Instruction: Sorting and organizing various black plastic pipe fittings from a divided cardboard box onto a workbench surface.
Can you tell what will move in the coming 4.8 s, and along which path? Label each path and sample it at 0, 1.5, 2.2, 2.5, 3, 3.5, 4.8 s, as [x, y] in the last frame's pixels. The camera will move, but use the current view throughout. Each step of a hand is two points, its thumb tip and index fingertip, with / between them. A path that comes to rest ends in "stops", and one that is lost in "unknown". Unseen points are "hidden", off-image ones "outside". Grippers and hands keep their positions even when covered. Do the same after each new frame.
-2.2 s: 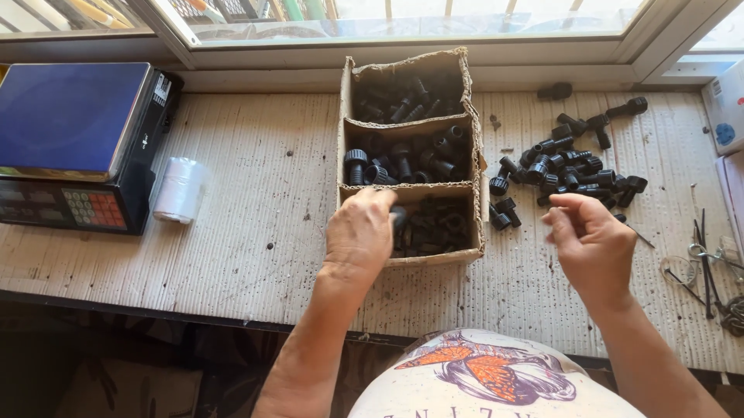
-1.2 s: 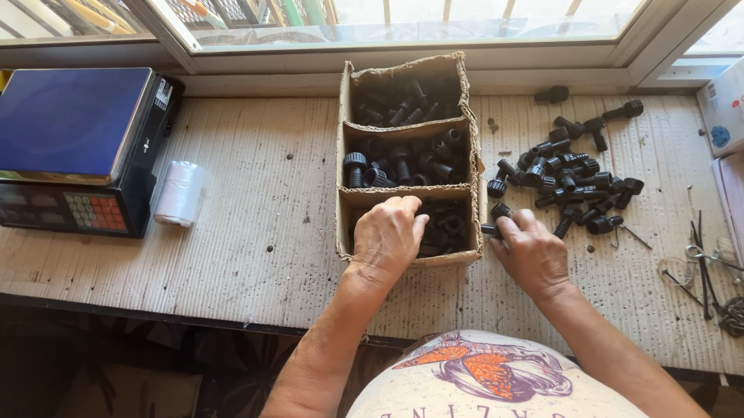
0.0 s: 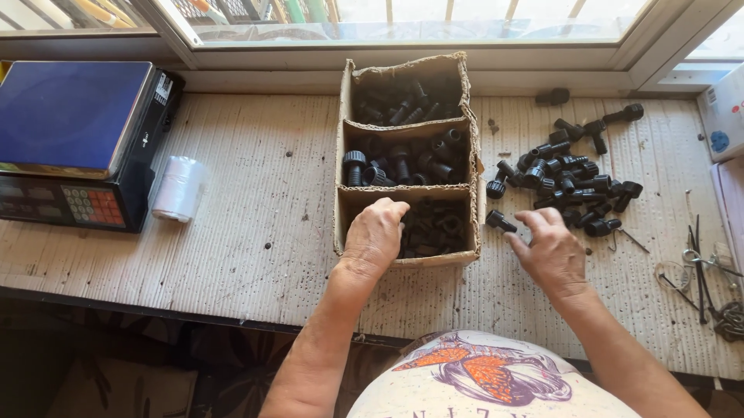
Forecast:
black plastic pipe fitting: [501, 221] [407, 222] hidden hidden hidden hidden hidden
black plastic pipe fitting: [496, 187] [495, 189] [488, 212] [429, 201] [428, 221] [427, 230] hidden
black plastic pipe fitting: [628, 195] [628, 195] [628, 195] [628, 195] [628, 195] [634, 195] [423, 211]
left hand: [400, 227]/[405, 213] [414, 233]/[409, 210] [493, 235]/[477, 195] [429, 220]/[425, 196] [424, 236]/[421, 217] [429, 240]/[422, 216] [423, 221]/[421, 201]
right hand: [512, 236]/[517, 219] [497, 202]/[499, 181] [495, 233]/[506, 200] [552, 232]/[566, 207] [660, 234]/[667, 224] [638, 198]/[651, 176] [627, 218]/[622, 213]

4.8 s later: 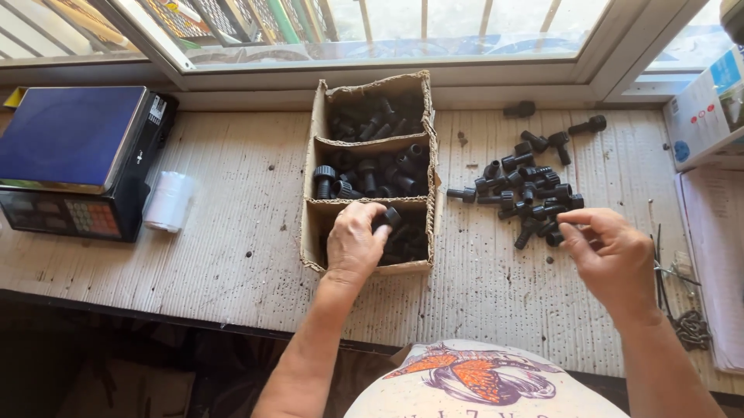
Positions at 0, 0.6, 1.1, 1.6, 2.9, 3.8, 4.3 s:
black plastic pipe fitting: [556, 237] [561, 233] [565, 228] [477, 243] hidden hidden hidden
black plastic pipe fitting: hidden hidden hidden hidden [554, 232] [477, 273] [475, 279]
left hand: [386, 229]/[384, 211] [381, 221]/[378, 210] [390, 221]/[392, 206] [477, 255]/[472, 225] [379, 223]/[376, 207] [467, 286]/[465, 264] [461, 289]/[461, 273]
right hand: [566, 227]/[562, 222] [574, 241]/[570, 221] [568, 241]/[572, 224] [505, 257]/[506, 238] [551, 236]/[562, 224] [489, 277]/[483, 270] [486, 287]/[477, 274]

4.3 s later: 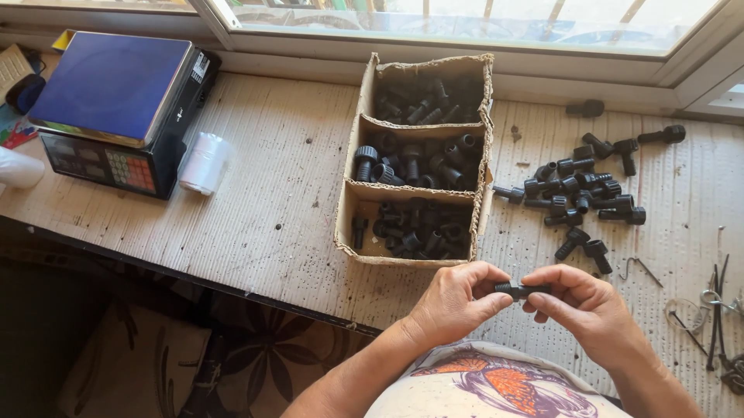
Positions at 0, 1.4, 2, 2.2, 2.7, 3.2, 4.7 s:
black plastic pipe fitting: [522, 290] [463, 103] hidden hidden hidden hidden hidden
black plastic pipe fitting: [598, 255] [598, 255] [598, 253] [592, 258] [559, 269] [388, 215] hidden
left hand: [509, 300]/[508, 282] [454, 117]/[448, 105] [490, 193]/[494, 187] [530, 256]/[540, 250] [560, 285]/[572, 251] [384, 223]/[383, 204] [500, 261]/[506, 243]
right hand: [532, 299]/[523, 284] [582, 268]/[568, 255] [596, 261]/[603, 247] [590, 270]/[606, 234] [561, 280]/[562, 273] [580, 275]/[566, 266] [526, 262]/[520, 256]

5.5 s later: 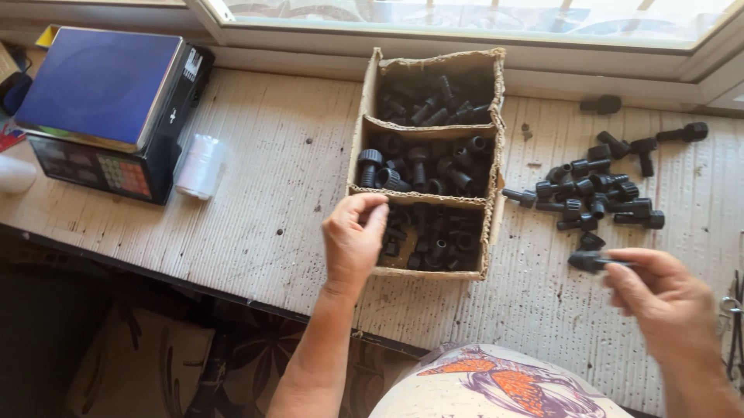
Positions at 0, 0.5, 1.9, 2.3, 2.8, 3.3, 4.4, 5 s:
black plastic pipe fitting: [591, 261] [663, 258] [660, 251] stops
black plastic pipe fitting: hidden hidden hidden [464, 233] [466, 217] [465, 222] hidden hidden
left hand: [385, 208]/[386, 202] [393, 217]/[394, 205] [401, 227]/[414, 228] [466, 239]/[460, 236] [447, 222]/[464, 210] [388, 222]/[388, 214] [349, 225]/[363, 218] [412, 232]/[414, 241]
right hand: [614, 272]/[614, 254] [664, 258]/[673, 245] [668, 242]/[675, 233] [658, 251]/[665, 240] [504, 255]/[506, 202] [478, 229]/[477, 217] [491, 224]/[486, 213] [553, 251]/[549, 245]

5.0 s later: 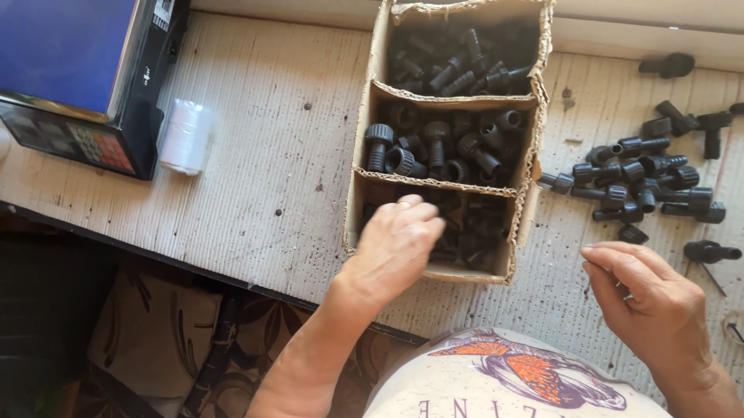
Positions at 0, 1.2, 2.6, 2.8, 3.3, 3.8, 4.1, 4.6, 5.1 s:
black plastic pipe fitting: [632, 236] [615, 292] [549, 249] [549, 249] [549, 249] [549, 249] [549, 249] [549, 249] [537, 257]
black plastic pipe fitting: hidden [678, 268] [606, 302] [587, 318] [447, 248] hidden hidden hidden hidden
black plastic pipe fitting: hidden [661, 233] [661, 233] [661, 233] [661, 233] [644, 247] [571, 335] [455, 244] hidden
left hand: [423, 232]/[426, 243] [605, 345]/[613, 288] [585, 326]/[585, 284] [570, 314]/[580, 291] [445, 251]/[443, 233] [429, 240]/[441, 226] [573, 339]/[578, 297] [451, 247]/[455, 218] [463, 240]/[467, 220]
right hand: [590, 264]/[586, 256] [616, 306]/[624, 303] [608, 318]/[638, 287] [598, 325]/[632, 292] [614, 250]/[616, 215] [636, 267]/[630, 251] [593, 334]/[576, 322] [555, 254]/[548, 242] [521, 253]/[524, 225]

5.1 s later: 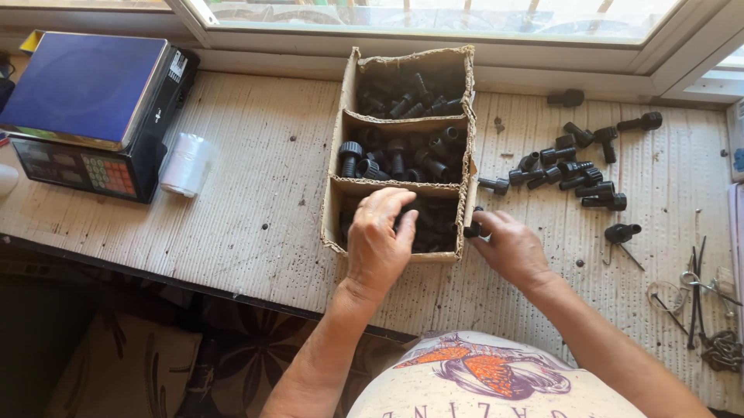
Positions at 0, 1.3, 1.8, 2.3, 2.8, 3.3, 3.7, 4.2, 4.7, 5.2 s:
black plastic pipe fitting: [474, 225] [419, 213] hidden hidden hidden hidden hidden hidden hidden hidden
black plastic pipe fitting: [622, 232] [622, 232] [622, 232] [622, 229] [608, 221] [510, 203] [401, 70] [407, 87] [402, 73] [399, 81]
left hand: [414, 213]/[416, 195] [417, 226]/[417, 214] [414, 211]/[414, 208] [416, 209]/[416, 207] [414, 211]/[414, 209] [515, 208]/[514, 182] [393, 66]/[407, 65] [418, 99]/[411, 95] [419, 81]/[400, 68] [416, 87]/[405, 73]
right hand: [472, 241]/[471, 216] [522, 238]/[508, 230] [550, 241]/[547, 239] [616, 210]/[632, 207] [628, 210]/[622, 213] [535, 199]/[526, 193] [557, 224]/[543, 220] [560, 221]/[547, 219] [563, 226]/[549, 222] [558, 235]/[551, 229]

